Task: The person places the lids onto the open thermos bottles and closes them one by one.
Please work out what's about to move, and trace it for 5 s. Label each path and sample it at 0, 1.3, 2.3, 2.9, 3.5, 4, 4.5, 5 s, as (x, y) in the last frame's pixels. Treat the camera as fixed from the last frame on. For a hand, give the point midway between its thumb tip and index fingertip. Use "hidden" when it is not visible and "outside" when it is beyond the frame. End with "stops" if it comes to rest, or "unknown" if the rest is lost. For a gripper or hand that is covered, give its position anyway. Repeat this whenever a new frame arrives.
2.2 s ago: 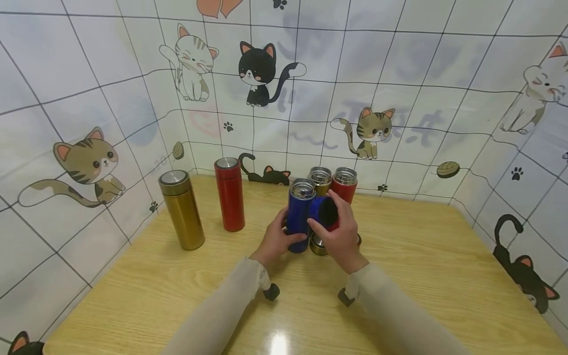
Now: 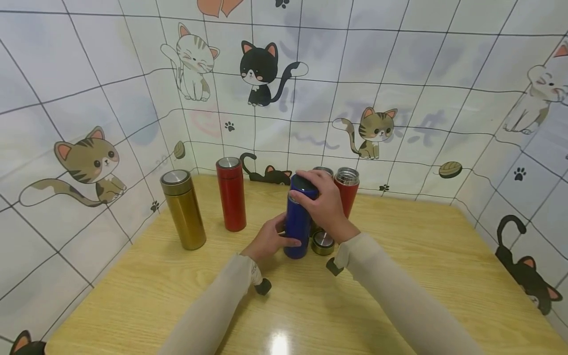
left hand: (303, 225) (301, 227) (301, 204) unknown
right hand: (296, 182) (293, 188) (299, 191) (298, 192) (297, 192) (298, 190) (305, 192) (302, 193)

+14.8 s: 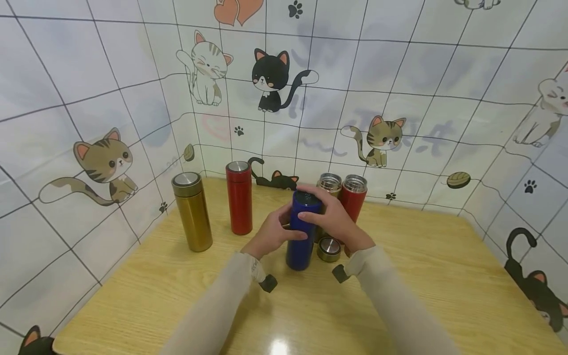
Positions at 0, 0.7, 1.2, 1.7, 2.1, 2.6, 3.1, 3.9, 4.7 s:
blue thermos bottle: (301, 238) (300, 239) (298, 233) (296, 228) (296, 226) (293, 222) (289, 217) (284, 212) (281, 208)
blue lid with black top: (306, 201) (306, 202) (303, 197) (301, 193) (301, 192) (297, 188) (292, 183) (286, 179) (282, 176)
left hand: (308, 216) (308, 216) (305, 211) (302, 207) (302, 206) (297, 203) (292, 198) (287, 194) (284, 191)
right hand: (301, 200) (303, 201) (304, 197) (308, 193) (311, 195) (313, 207) (316, 227) (324, 242) (326, 251)

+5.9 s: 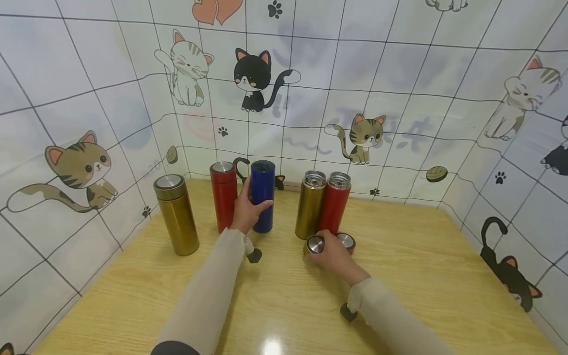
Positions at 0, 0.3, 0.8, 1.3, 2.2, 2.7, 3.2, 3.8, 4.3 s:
gold lid with silver top: (315, 247) (317, 237) (317, 230) (319, 226) (321, 216) (320, 208) (320, 202) (321, 196) (320, 187)
left hand: (265, 186) (265, 186) (261, 193) (260, 198) (286, 205) (300, 208) (306, 209) (314, 213) (313, 216)
right hand: (315, 246) (315, 236) (314, 228) (316, 223) (318, 211) (318, 204) (318, 197) (319, 192) (318, 183)

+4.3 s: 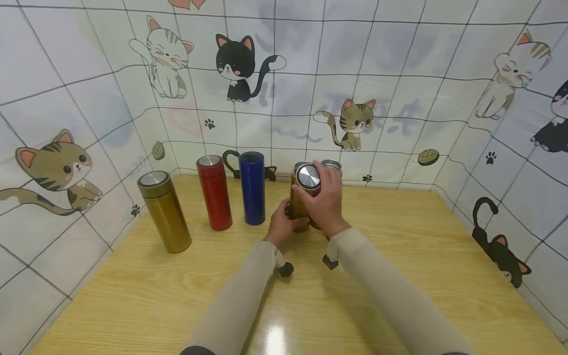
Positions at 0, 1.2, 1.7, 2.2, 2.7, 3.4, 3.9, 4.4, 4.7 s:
gold thermos bottle: (300, 200) (298, 205) (297, 208) (297, 211) stops
left hand: (305, 206) (304, 214) (302, 217) (302, 222) (302, 224) (304, 191) stops
right hand: (307, 174) (301, 167) (297, 169) (295, 174) (296, 176) (298, 179) stops

